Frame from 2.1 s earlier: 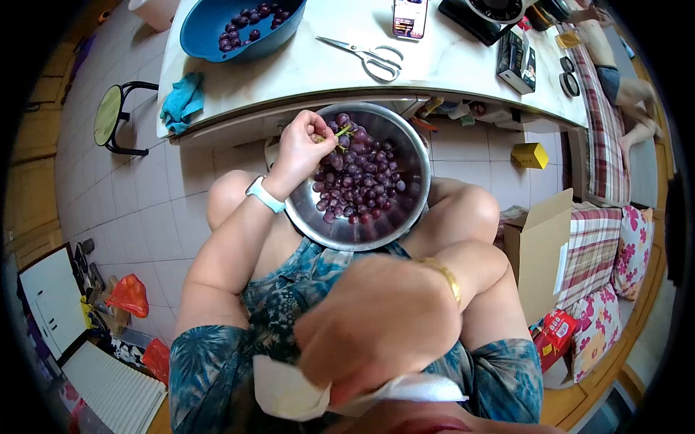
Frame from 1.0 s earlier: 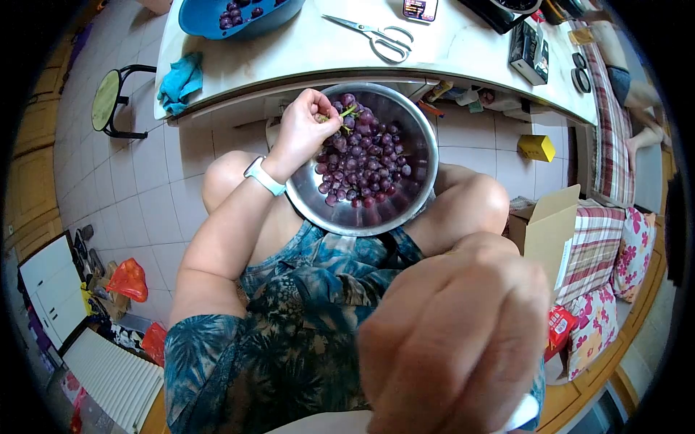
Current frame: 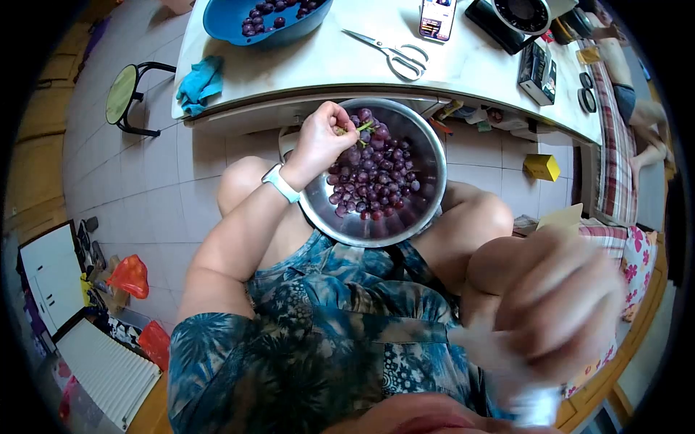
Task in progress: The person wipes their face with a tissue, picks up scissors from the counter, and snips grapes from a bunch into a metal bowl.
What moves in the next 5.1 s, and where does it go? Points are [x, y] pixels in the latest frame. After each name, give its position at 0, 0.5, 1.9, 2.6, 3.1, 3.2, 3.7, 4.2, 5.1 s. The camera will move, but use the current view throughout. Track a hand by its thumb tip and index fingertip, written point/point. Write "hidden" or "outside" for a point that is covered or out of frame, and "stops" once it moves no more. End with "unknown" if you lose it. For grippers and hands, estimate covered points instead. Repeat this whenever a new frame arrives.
white paper tissue: [521, 388] [550, 392] [468, 332] hidden hidden hidden hidden hidden hidden
silver metal scissors: [388, 52] [388, 52] [388, 52] [386, 57] [404, 73] [410, 88] [414, 179] [384, 181] [381, 179]
left hand: [358, 133]/[348, 123] [357, 130]/[348, 122] [350, 123]/[341, 115] [346, 120]/[336, 113] [347, 121]/[337, 113] [346, 120]/[337, 111] [347, 120]/[337, 111] [355, 124]/[344, 115] [363, 130]/[352, 120]
right hand: [524, 367]/[518, 350] [522, 421]/[548, 425] [527, 228]/[527, 230] [403, 68]/[399, 59] [419, 91]/[424, 79] [415, 110]/[418, 87] [423, 189]/[404, 185] [378, 192]/[381, 195] [369, 186]/[379, 188]

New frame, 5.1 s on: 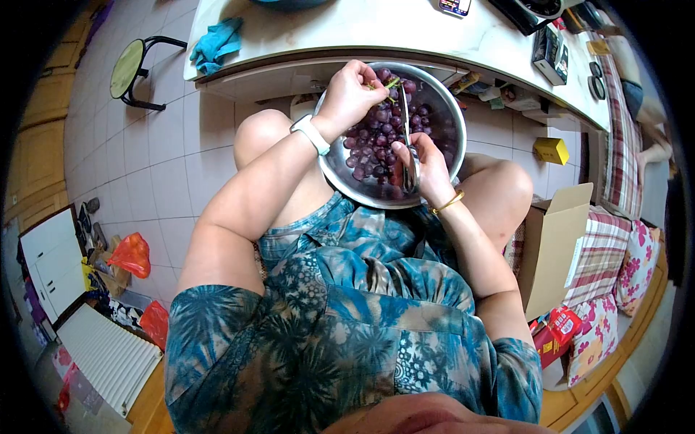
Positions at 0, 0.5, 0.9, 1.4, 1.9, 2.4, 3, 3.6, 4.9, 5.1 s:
left hand: [387, 89]/[375, 80] [388, 91]/[376, 81] [388, 91]/[377, 80] [389, 100]/[378, 89] [391, 102]/[382, 91] [381, 86]/[372, 77] [385, 84]/[377, 76] [380, 77]/[378, 74] [387, 96]/[384, 91] [389, 96]/[386, 91]
right hand: [393, 144]/[402, 148] [395, 146]/[408, 145] [396, 148]/[410, 147] [390, 154]/[395, 161] [391, 154]/[394, 161] [401, 143]/[403, 148] [391, 152]/[399, 151] [407, 139]/[400, 148] stops

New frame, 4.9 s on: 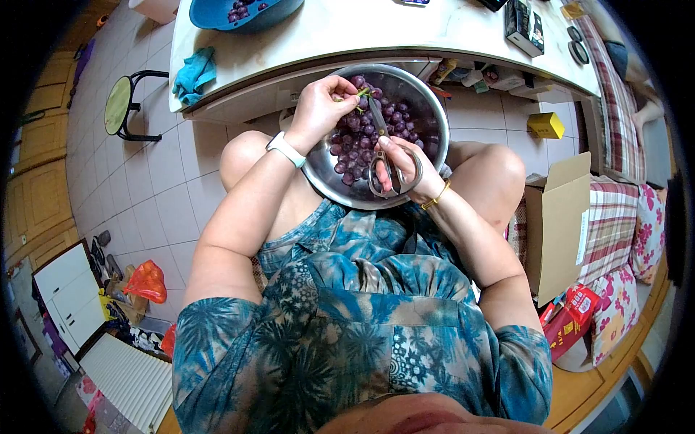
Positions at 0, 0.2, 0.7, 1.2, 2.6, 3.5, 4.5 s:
left hand: [357, 98]/[354, 94] [359, 98]/[356, 94] [357, 95]/[354, 90] [346, 86]/[345, 82] stops
right hand: [384, 137]/[375, 152] [384, 138]/[375, 152] [384, 137]/[377, 152] [385, 136]/[380, 145] [385, 153]/[401, 140] [384, 154]/[401, 141] [384, 140]/[380, 157]

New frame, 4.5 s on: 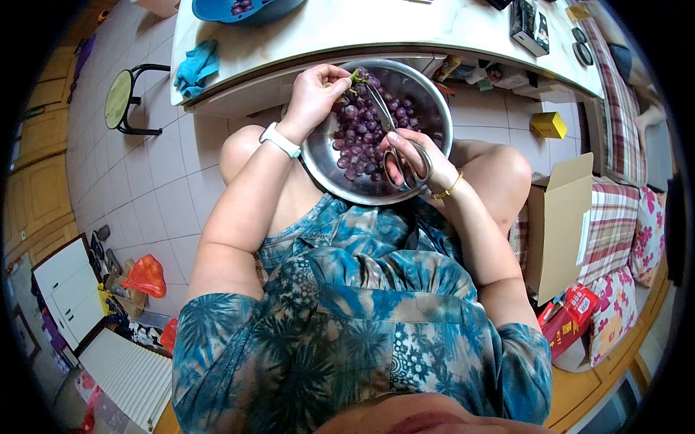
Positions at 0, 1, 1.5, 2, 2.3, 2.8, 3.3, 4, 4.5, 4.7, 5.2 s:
silver metal scissors: [392, 131] [392, 127] [390, 132] [402, 122] [410, 117] [393, 124] [390, 123] [390, 130] [391, 131] [393, 132] [389, 126]
right hand: [389, 134]/[384, 152] [387, 135]/[384, 150] [383, 140]/[383, 155] [393, 129]/[392, 140] [397, 126]/[395, 133] [391, 131]/[383, 142] [401, 144]/[407, 126] [403, 150]/[404, 132] [403, 151]/[405, 135] [405, 150]/[408, 136] [387, 131]/[380, 144]

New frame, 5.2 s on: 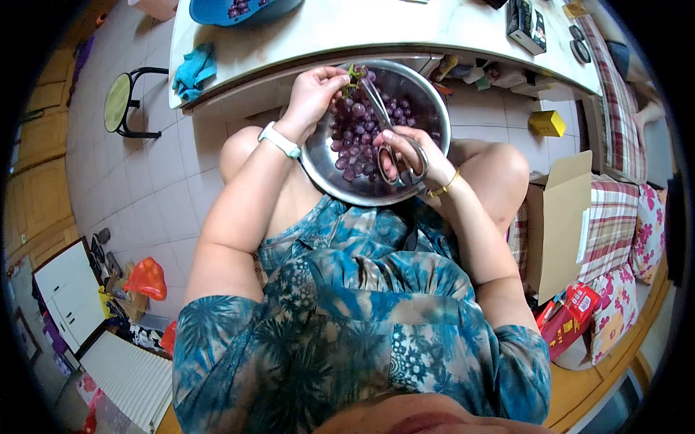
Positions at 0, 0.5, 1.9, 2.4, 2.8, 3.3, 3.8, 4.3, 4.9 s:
silver metal scissors: [387, 128] [392, 117] [383, 109] stops
right hand: [384, 133]/[378, 146] [388, 130]/[379, 138] [384, 111]/[373, 133] [382, 112]/[373, 135] [381, 115]/[372, 137] [378, 122]/[373, 141] [381, 120]/[380, 138] [381, 120]/[381, 139] [378, 127]/[389, 144]

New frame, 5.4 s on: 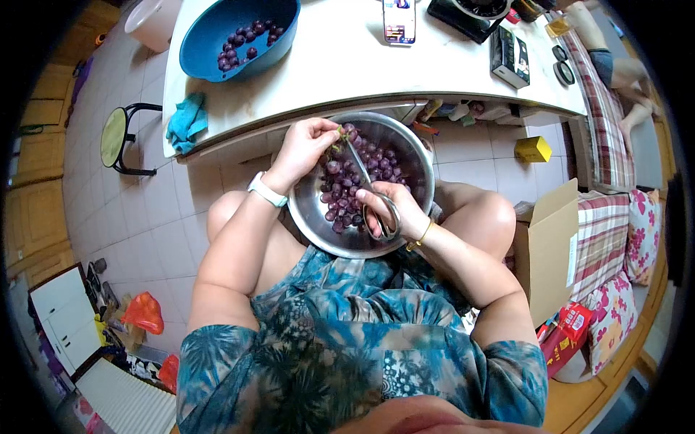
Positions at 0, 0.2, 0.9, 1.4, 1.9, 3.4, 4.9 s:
silver metal scissors: [367, 183] [367, 182] [383, 145] [377, 148] [377, 147] [373, 147] [379, 154]
right hand: [360, 193]/[364, 207] [359, 188]/[362, 199] [370, 144]/[368, 151] [364, 150]/[365, 160] [363, 151]/[362, 157] [359, 155]/[361, 160] [385, 154]/[373, 175]

